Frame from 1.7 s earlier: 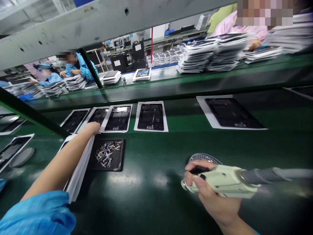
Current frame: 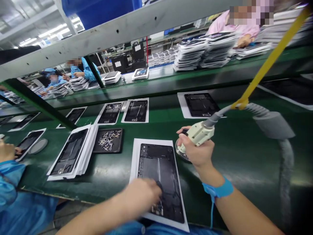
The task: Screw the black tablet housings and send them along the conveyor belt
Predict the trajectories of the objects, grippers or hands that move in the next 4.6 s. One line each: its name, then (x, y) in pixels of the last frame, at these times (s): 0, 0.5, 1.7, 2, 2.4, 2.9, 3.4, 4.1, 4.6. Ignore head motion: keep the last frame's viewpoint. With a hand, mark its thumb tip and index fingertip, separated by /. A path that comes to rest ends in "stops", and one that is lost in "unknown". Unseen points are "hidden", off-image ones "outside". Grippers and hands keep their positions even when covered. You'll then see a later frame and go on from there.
cream electric screwdriver: (198, 134) (201, 134) (200, 134) (203, 134) (206, 137) (203, 136) (147, 129) (185, 129) (204, 128)
black tablet housing on white sheet: (159, 181) (158, 179) (158, 178) (157, 175) (156, 173) (155, 174) (153, 177) (155, 173) (159, 160)
left hand: (156, 196)/(153, 196) (111, 144)/(112, 146) (140, 145)/(142, 147) (141, 150)/(144, 148) (139, 149)/(144, 144) (139, 148)/(145, 145) (141, 147)/(145, 147) (149, 143)/(149, 137) (153, 133)/(152, 136)
right hand: (180, 134)/(181, 131) (180, 134)/(182, 131) (180, 134)/(183, 131) (183, 133)/(186, 131) (184, 135)/(189, 132) (184, 135)/(188, 131) (135, 132)/(137, 128) (165, 129)/(168, 125) (185, 126)/(190, 124)

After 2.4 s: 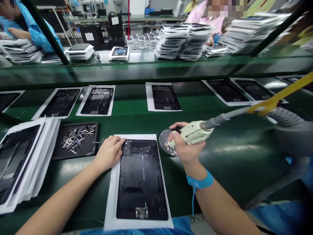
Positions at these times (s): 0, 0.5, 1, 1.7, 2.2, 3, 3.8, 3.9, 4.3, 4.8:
cream electric screwdriver: (193, 133) (191, 132) (130, 126) (177, 126) (191, 123) (191, 122) (196, 138) (174, 160) (170, 174) (169, 181)
black tablet housing on white sheet: (141, 178) (139, 180) (133, 183) (137, 179) (142, 160) (142, 160) (137, 158) (134, 160) (131, 161) (128, 163)
left hand: (118, 147)/(125, 141) (119, 146)/(125, 142) (120, 145)/(126, 144) (130, 139)/(129, 133) (135, 127)/(133, 130) (135, 128)/(133, 130) (132, 128)/(131, 127) (124, 142)/(121, 145) (124, 161)/(116, 165) (125, 162)/(122, 166)
right hand: (171, 131)/(176, 127) (171, 131)/(175, 126) (114, 131)/(117, 124) (152, 126)/(156, 121) (172, 120)/(176, 118) (172, 121)/(176, 118) (170, 136)/(172, 130) (153, 160)/(154, 148) (150, 178)/(150, 161) (146, 185)/(145, 172)

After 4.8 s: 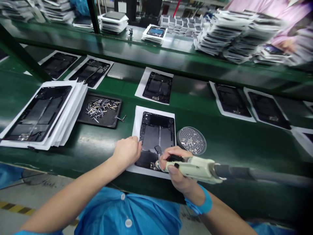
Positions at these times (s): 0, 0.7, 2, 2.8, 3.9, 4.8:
cream electric screwdriver: (195, 169) (252, 171) (226, 140) (237, 118) stops
black tablet housing on white sheet: (157, 142) (152, 94) (37, 27) stops
black tablet housing on white sheet: (57, 65) (57, 65) hidden (185, 174) (162, 165) (168, 167)
left hand: (139, 143)/(135, 146) (121, 94)/(120, 99) unknown
right hand: (166, 167)/(166, 155) (218, 158)/(207, 146) (197, 133)/(196, 128) unknown

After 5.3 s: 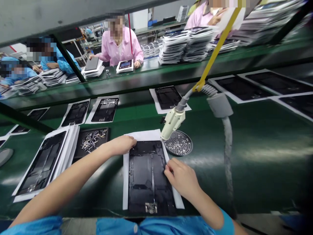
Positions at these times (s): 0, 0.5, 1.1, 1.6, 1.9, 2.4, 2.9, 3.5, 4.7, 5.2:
cream electric screwdriver: (173, 123) (173, 123) (174, 116) (182, 124) (181, 124) (184, 124) (181, 125) (160, 126) (183, 125) (187, 131)
black tablet housing on white sheet: (150, 176) (150, 176) (150, 176) (150, 177) (150, 177) (150, 177) (150, 177) (151, 178) (150, 178) (148, 164)
left hand: (130, 145)/(132, 148) (129, 144)/(131, 144) (129, 144)/(132, 143) (130, 143)/(133, 143) (130, 143)/(133, 143) (130, 143)/(133, 143) (130, 143)/(133, 143) (129, 145)/(134, 144) (143, 140)/(140, 134) (141, 132)/(140, 133)
right hand: (168, 165)/(170, 172) (168, 166)/(169, 172) (166, 117)/(169, 111) (171, 126)/(177, 122) (171, 126)/(176, 122) (171, 126)/(177, 122) (170, 126)/(176, 123) (151, 127)/(157, 121) (167, 125)/(175, 120) (171, 132)/(178, 127)

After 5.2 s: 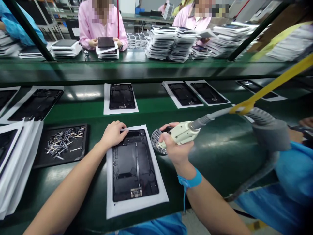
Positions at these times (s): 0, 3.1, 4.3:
cream electric screwdriver: (181, 134) (174, 132) (174, 132)
black tablet housing on white sheet: (134, 164) hidden outside
black tablet housing on white sheet: (4, 100) hidden (137, 178)
right hand: (163, 133)/(170, 127) (156, 166)/(168, 155) (152, 162)/(150, 151)

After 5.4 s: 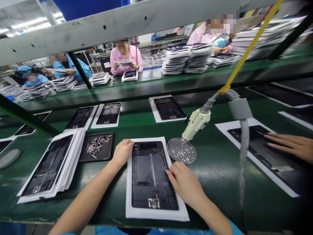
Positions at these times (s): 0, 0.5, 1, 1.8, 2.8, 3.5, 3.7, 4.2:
cream electric screwdriver: (196, 124) (176, 126) (199, 139) (199, 138) (160, 131) (199, 130) (199, 130) (199, 138)
black tablet housing on white sheet: (152, 174) (153, 175) (152, 179) (153, 179) (154, 180) (153, 179) (153, 180) (152, 159)
left hand: (131, 145)/(133, 147) (134, 151)/(137, 146) (134, 147)/(137, 145) (132, 148)/(138, 145) (134, 145)/(138, 143) (146, 144)/(144, 143) (146, 143)/(144, 143) (145, 133)/(144, 134)
right hand: (168, 169)/(172, 177) (165, 130)/(166, 124) (175, 138)/(179, 133) (171, 136)/(175, 132) (142, 133)/(145, 128) (178, 130)/(182, 126) (178, 130)/(183, 125) (171, 138)/(175, 133)

